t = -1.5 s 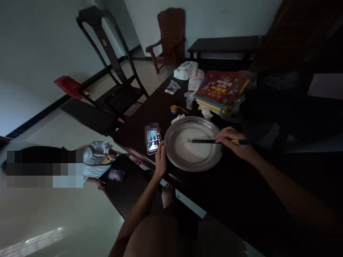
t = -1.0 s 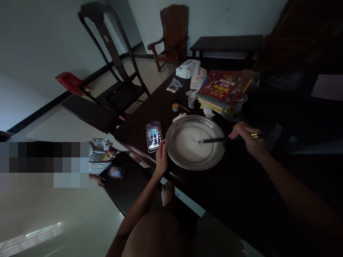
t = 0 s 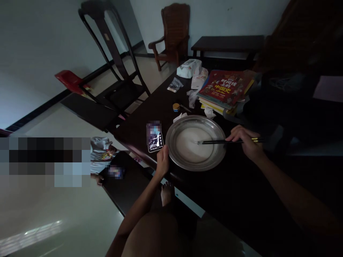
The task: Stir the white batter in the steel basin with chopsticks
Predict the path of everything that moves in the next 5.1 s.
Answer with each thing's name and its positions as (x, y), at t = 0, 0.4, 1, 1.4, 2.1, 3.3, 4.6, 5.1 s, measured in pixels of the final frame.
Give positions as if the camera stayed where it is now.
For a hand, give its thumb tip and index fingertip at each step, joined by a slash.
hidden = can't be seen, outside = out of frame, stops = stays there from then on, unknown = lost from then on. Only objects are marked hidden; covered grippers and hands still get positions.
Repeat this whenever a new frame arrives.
pair of black chopsticks with gold bands: (229, 141) (232, 141) (226, 141) (228, 141) (229, 143) (222, 143) (222, 143) (228, 145)
right hand: (236, 133)/(231, 144) (235, 132)/(229, 139) (230, 135)/(223, 139) (231, 134)/(224, 137) (233, 133)/(225, 138) (227, 137)/(221, 138) (228, 137)/(222, 141) (232, 135)/(223, 137)

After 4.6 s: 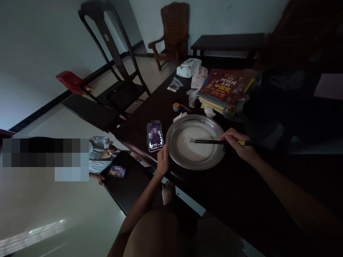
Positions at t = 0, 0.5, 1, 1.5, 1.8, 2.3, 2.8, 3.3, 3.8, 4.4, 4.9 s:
pair of black chopsticks with gold bands: (221, 142) (227, 144) (222, 141) (225, 144) (225, 144) (222, 141) (229, 145) (221, 143) (229, 144) (226, 141) (222, 146)

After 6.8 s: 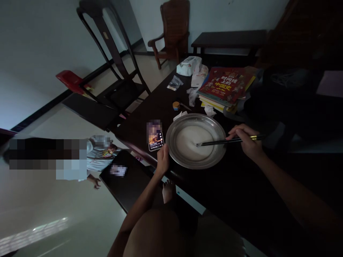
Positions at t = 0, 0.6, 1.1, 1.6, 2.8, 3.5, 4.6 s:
pair of black chopsticks with gold bands: (230, 141) (225, 138) (230, 141) (221, 143) (227, 141) (226, 144) (224, 145)
right hand: (234, 130)/(227, 135) (228, 132)/(223, 137) (235, 129)/(227, 133) (227, 134)/(221, 136) (232, 132)/(224, 135) stops

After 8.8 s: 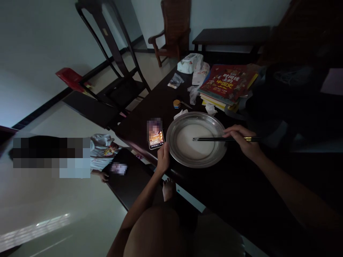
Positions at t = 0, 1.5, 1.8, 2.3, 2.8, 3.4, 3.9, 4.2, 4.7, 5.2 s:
pair of black chopsticks with gold bands: (226, 139) (224, 143) (226, 143) (223, 140) (226, 143) (228, 141) (222, 143) (222, 145) (226, 141) (221, 143)

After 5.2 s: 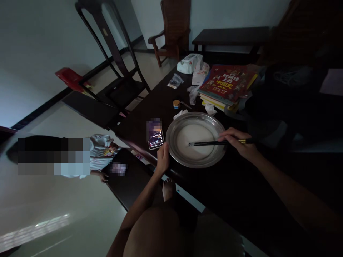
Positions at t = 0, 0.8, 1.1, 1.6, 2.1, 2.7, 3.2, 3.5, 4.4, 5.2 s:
pair of black chopsticks with gold bands: (221, 143) (226, 141) (225, 140) (224, 143) (226, 139) (221, 141) (228, 140) (224, 140) (221, 140) (227, 141)
right hand: (227, 135)/(220, 135) (229, 134)/(222, 134) (228, 133)/(221, 135) (230, 134)/(227, 142) (229, 134)/(225, 141) (226, 136)/(222, 142) (232, 132)/(227, 142) (228, 134)/(224, 142) (227, 135)/(223, 142) (232, 132)/(227, 142)

